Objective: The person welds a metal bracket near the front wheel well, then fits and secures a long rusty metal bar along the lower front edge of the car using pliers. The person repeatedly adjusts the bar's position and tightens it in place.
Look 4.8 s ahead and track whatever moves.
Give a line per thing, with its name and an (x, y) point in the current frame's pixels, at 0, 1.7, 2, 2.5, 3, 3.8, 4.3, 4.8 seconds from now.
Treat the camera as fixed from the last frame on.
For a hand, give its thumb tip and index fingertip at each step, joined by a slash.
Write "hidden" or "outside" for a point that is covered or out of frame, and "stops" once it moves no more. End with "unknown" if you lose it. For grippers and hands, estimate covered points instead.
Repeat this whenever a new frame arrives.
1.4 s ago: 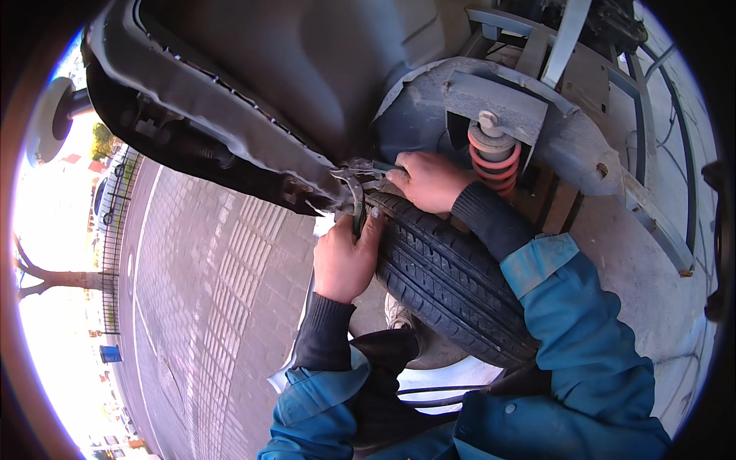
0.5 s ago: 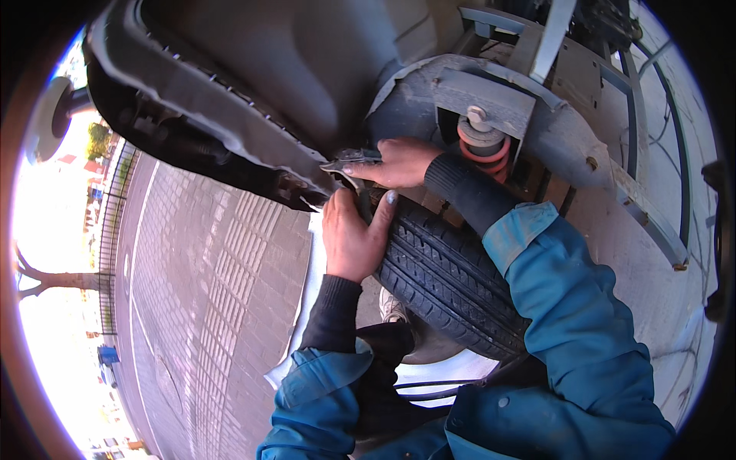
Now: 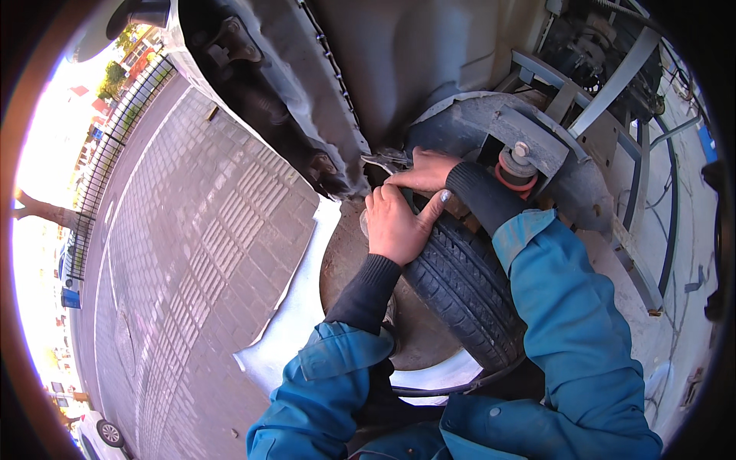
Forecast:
green-handled locking pliers: (389, 162) (422, 164) (421, 166) (421, 164) (414, 171) (401, 158) stops
left hand: (445, 200)/(395, 190) (405, 199)/(412, 205) (405, 199)/(412, 205) (408, 201)/(416, 205) (401, 202)/(410, 205) (398, 198)/(387, 206) (435, 201)/(399, 206) (440, 219)/(410, 207)
right hand: (385, 184)/(425, 161) (482, 171)/(476, 200) (472, 189)/(473, 206) (478, 187)/(473, 207) (470, 202)/(480, 198) (417, 171)/(445, 161) (391, 183)/(425, 160) (408, 180)/(427, 171)

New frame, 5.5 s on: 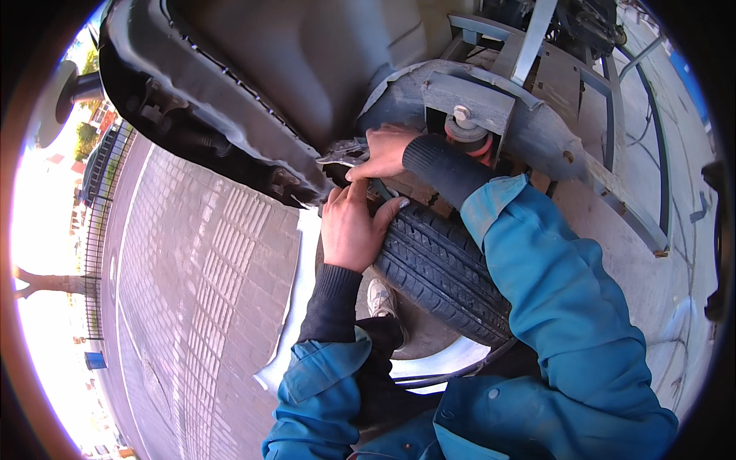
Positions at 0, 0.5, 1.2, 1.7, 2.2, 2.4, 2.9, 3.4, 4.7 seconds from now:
green-handled locking pliers: (351, 154) (355, 154) (362, 155) (363, 146) (366, 152) (364, 153) (371, 155) stops
left hand: (399, 202)/(365, 190) (405, 196)/(363, 193) (403, 191)/(366, 185) (388, 193)/(367, 191) (386, 192)/(367, 188) (385, 190)/(368, 190) (423, 193)/(406, 196) (422, 193)/(408, 201) (321, 223)/(320, 225)
right hand: (358, 173)/(380, 155) (370, 178)/(382, 151) (375, 172)/(380, 152) (381, 155)/(378, 136) (374, 171)/(383, 139) (383, 165)/(385, 135) (566, 287)/(565, 295) (528, 269)/(523, 269) (319, 254)/(335, 226)

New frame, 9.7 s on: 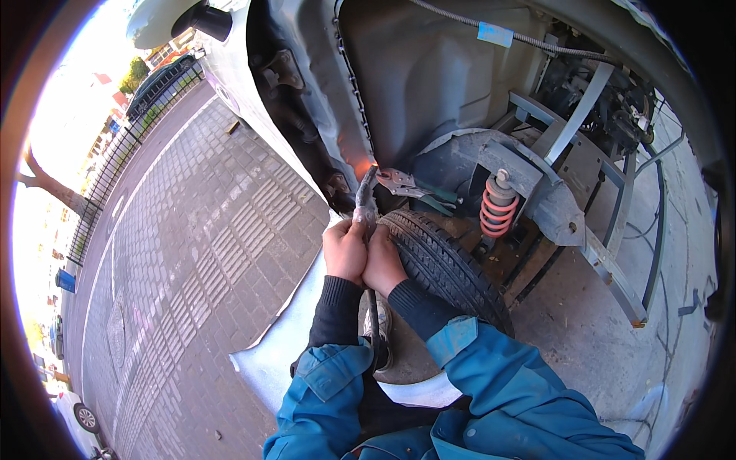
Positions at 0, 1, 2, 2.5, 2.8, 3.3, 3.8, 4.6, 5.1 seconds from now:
welding torch with cable: (363, 214) (364, 213) (362, 214) (363, 214) (363, 213) (363, 213) (362, 214) (356, 226) (352, 226)
left hand: (359, 218)/(367, 228) (359, 215)/(369, 227) (357, 220)/(367, 227) (355, 221)/(366, 227) (356, 219)/(367, 227) (357, 217)/(368, 228) (357, 216)/(369, 227) (353, 226)/(363, 237) (348, 228)/(358, 233)
right hand: (355, 241)/(374, 234) (355, 240)/(375, 236) (355, 245)/(373, 237) (354, 241)/(373, 238) (354, 241)/(373, 237) (355, 243)/(374, 236) (354, 244)/(373, 233) (437, 197)/(441, 179) (448, 211)/(440, 197)

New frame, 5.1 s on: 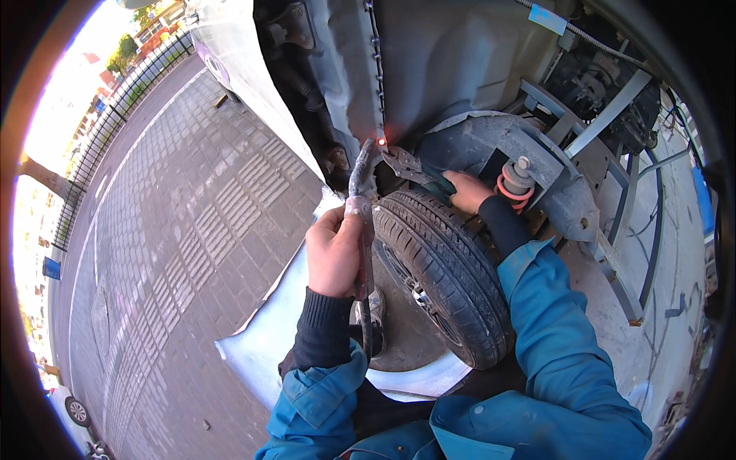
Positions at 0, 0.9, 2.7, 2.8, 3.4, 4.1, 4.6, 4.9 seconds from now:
green-handled locking pliers: (421, 171) (422, 170) (427, 178) (433, 186) (456, 209) (454, 211) (452, 212) (542, 277)
welding torch with cable: (358, 207) (360, 208) (368, 205) (368, 204) (391, 205) (401, 207) (439, 224) (514, 290)
left hand: (355, 209)/(364, 214) (357, 206)/(367, 218) (367, 207)/(374, 217) (368, 207)/(374, 217) (391, 205)/(390, 207) (404, 214)/(407, 208) (440, 230)/(443, 219) (509, 309)/(519, 280)
right hand: (452, 194)/(443, 179) (450, 191)/(447, 178) (448, 203)/(436, 179) (450, 205)/(438, 184) (460, 207)/(453, 205) (461, 222)/(450, 214) (481, 241)/(470, 218) (555, 333)/(551, 298)

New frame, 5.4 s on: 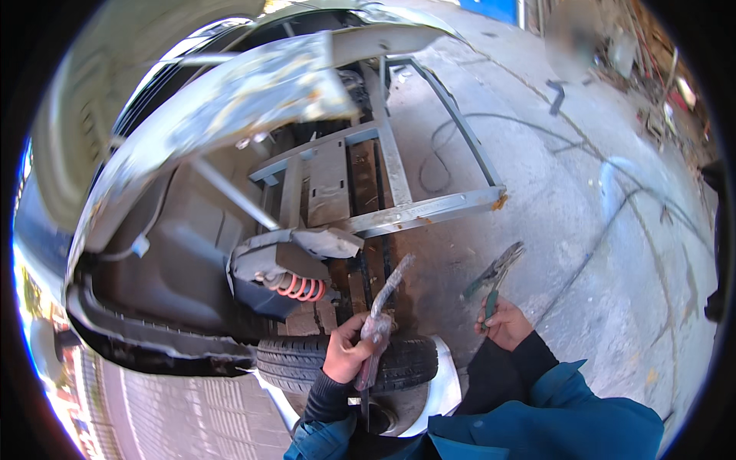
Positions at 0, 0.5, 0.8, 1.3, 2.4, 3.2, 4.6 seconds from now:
green-handled locking pliers: (495, 276) (556, 333) (552, 372) (612, 415) (688, 327) outside (467, 413)
welding torch with cable: (375, 325) (370, 349) (375, 338) (571, 323) hidden hidden hidden
white car fender panel: (443, 391) (443, 391) (443, 391) (443, 391) (443, 391) outside outside
left hand: (379, 338)/(384, 321) (374, 355)/(380, 343) (386, 337)/(381, 336) (601, 310)/(575, 319) outside outside outside
right hand: (490, 321)/(486, 303) (505, 374)/(519, 368) (499, 412)/(510, 408) outside (665, 393)/(673, 374) outside (448, 438)/(465, 439)

